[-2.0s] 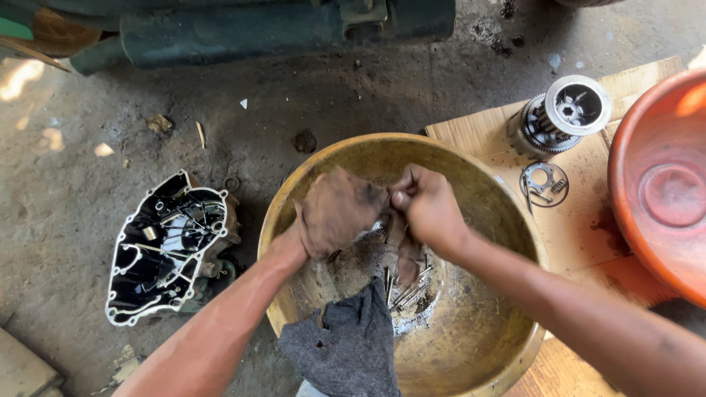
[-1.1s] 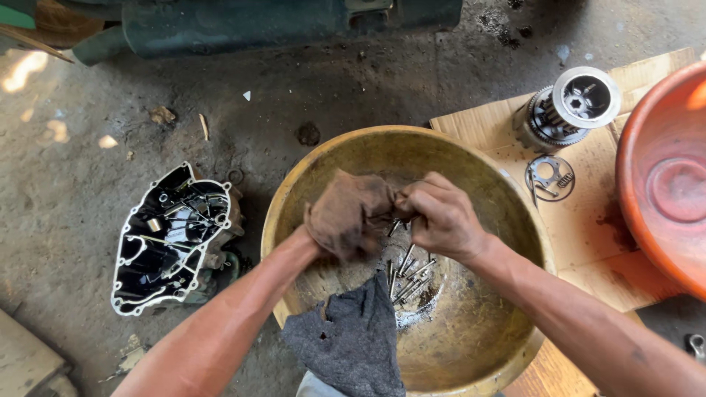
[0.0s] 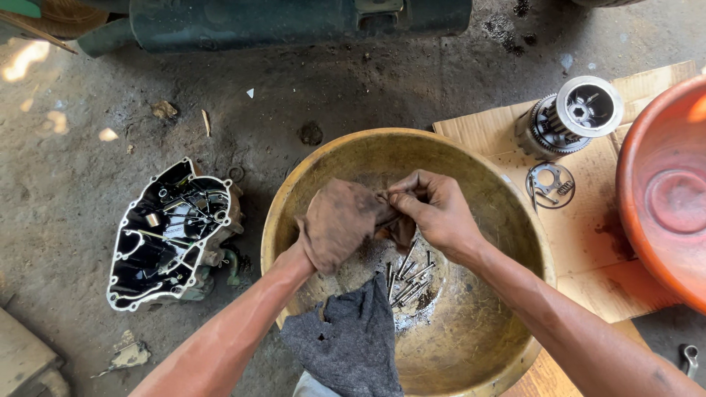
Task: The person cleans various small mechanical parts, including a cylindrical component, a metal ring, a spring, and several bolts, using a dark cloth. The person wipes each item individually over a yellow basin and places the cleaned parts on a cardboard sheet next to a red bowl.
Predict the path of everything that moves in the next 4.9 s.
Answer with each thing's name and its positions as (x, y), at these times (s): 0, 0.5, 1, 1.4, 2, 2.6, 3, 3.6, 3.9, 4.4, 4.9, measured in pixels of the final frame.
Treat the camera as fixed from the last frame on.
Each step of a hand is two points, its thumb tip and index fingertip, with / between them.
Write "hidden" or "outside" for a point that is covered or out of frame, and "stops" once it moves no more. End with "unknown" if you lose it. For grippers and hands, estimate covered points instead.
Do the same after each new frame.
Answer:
brown cloth rag: (344, 222) (341, 221) (351, 228) (353, 235) (346, 224) (347, 224) (344, 222) (354, 218) (357, 216) (333, 203) (303, 200)
long thin metal bolt: (385, 195) (387, 201) (403, 211) (404, 206) (399, 194) (398, 197) (396, 197) (408, 190) (404, 186) (571, 167) hidden
left hand: (370, 216)/(375, 211) (363, 234)/(369, 213) (394, 227)/(391, 220) (382, 229)/(384, 234) (362, 191)/(384, 190) (385, 216)/(389, 205) (391, 229)/(360, 203) (414, 214)/(390, 198) (413, 230)/(369, 207) (346, 178)/(361, 172) (313, 180)/(301, 177)
right hand: (396, 197)/(391, 197) (409, 227)/(397, 202) (406, 216)/(395, 209) (428, 198)/(430, 199) (432, 187)/(438, 187) (430, 185)/(425, 185) (426, 183)/(425, 193) (428, 170)/(438, 183) (430, 174)/(433, 175) (584, 173)/(569, 188) (508, 183)/(511, 170)

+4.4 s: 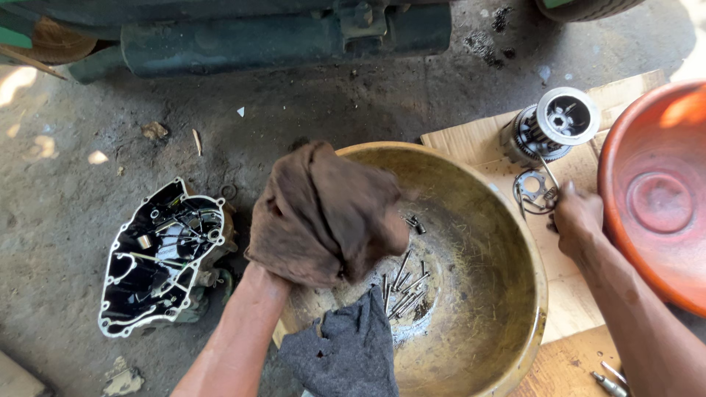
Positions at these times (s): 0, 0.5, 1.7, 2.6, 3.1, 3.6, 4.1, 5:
brown cloth rag: (324, 215) (295, 213) (348, 233) (337, 231) (332, 226) (340, 225) (336, 225) (336, 213)
long thin metal bolt: (550, 174) hidden (534, 203) stops
small metal sleeve: hidden hidden (384, 216) (369, 208) (394, 194) hidden hidden (422, 189)
left hand: (336, 190)/(350, 185) (305, 194)/(292, 191) (374, 241)/(377, 214) (364, 234)/(345, 190) (372, 232)/(337, 215) (362, 207)/(356, 189) (356, 216)/(340, 215) (334, 171)/(366, 186)
right hand: (565, 179)/(552, 195) (493, 191)/(495, 179) (396, 236)/(391, 189) (374, 229)/(373, 200) (394, 209)/(391, 193) (382, 222)/(387, 206) (375, 223)/(376, 204) (426, 195)/(419, 186)

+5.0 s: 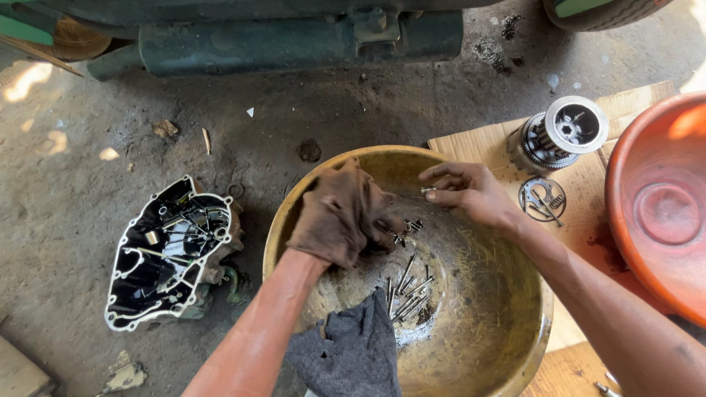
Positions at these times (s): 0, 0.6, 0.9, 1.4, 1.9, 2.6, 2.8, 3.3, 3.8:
brown cloth rag: (342, 213) (335, 222) (326, 221) (328, 223) (324, 224) (343, 226) (339, 230) (343, 231) (321, 220)
small metal sleeve: (428, 191) hidden hidden hidden (529, 203) stops
small metal sleeve: hidden hidden hidden hidden hidden (378, 198) (367, 201) (469, 201) (551, 200)
left hand: (341, 170)/(373, 186) (328, 190)/(350, 180) (362, 217)/(370, 182) (366, 214)/(374, 189) (328, 215)/(321, 197) (368, 222)/(357, 186) (306, 193)/(339, 174) (387, 245)/(374, 227) (371, 242)/(350, 198)
right hand: (432, 197)/(425, 187) (483, 162)/(481, 157) (543, 190)/(543, 191) (486, 175)/(477, 164) (402, 226)/(423, 233) (384, 208)/(378, 191) (379, 207)/(371, 198) (493, 176)/(486, 167) (550, 206)/(553, 194)

